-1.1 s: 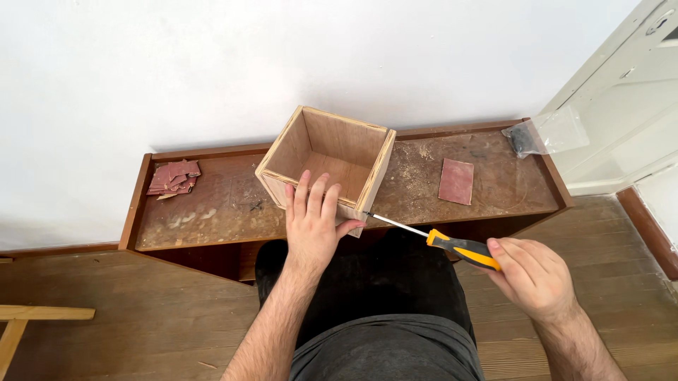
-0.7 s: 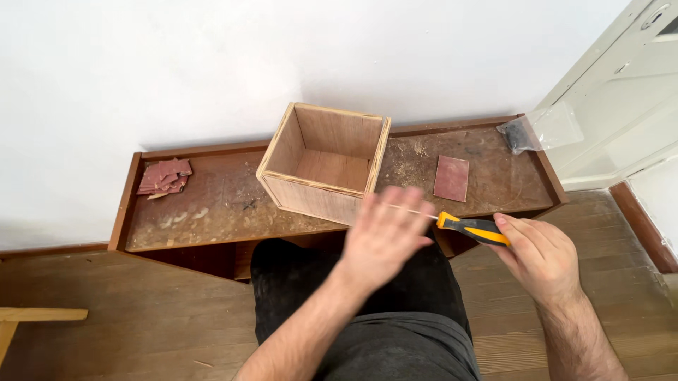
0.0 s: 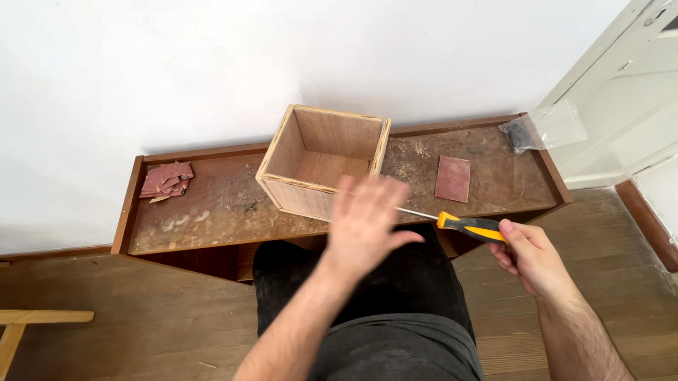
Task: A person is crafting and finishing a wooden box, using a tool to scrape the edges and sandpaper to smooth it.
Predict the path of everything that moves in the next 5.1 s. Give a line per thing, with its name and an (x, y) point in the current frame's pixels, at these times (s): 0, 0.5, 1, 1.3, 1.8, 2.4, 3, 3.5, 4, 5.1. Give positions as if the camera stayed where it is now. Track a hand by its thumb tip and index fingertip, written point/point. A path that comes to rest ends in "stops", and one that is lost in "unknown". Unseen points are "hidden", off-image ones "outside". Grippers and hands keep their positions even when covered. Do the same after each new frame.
left hand: (425, 234)/(401, 185) (379, 213)/(345, 177) (443, 216)/(453, 212) (445, 224)/(450, 205) (380, 214)/(350, 179) (388, 220)/(349, 177) (444, 219)/(452, 218) (386, 222)/(336, 175) (376, 215)/(338, 181) (408, 236)/(368, 183)
right hand: (503, 221)/(496, 250) (497, 236)/(504, 221) (496, 240)/(491, 225) (502, 224)/(491, 249) (496, 247)/(500, 229) (508, 232)/(501, 230) (503, 244)/(490, 251) (501, 232)/(495, 260) (502, 236)/(502, 224) (505, 229)/(492, 253)

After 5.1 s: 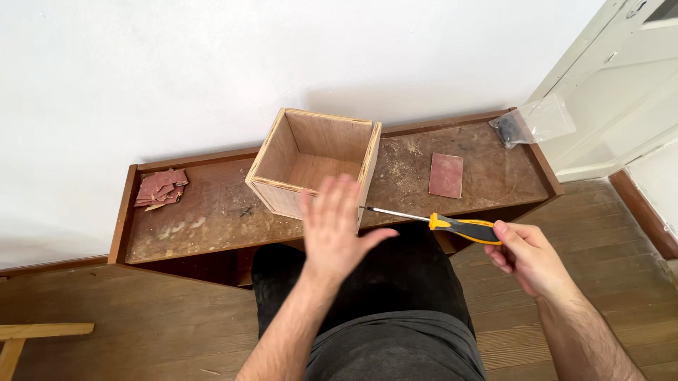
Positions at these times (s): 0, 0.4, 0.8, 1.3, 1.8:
left hand: (401, 234)/(358, 184) (368, 214)/(337, 187) (433, 240)/(443, 207) (455, 227)/(461, 222) (360, 222)/(330, 193)
right hand: (497, 223)/(486, 247) (492, 240)/(496, 224) (498, 235)/(494, 221) (494, 221)/(483, 255) (490, 220)/(489, 260)

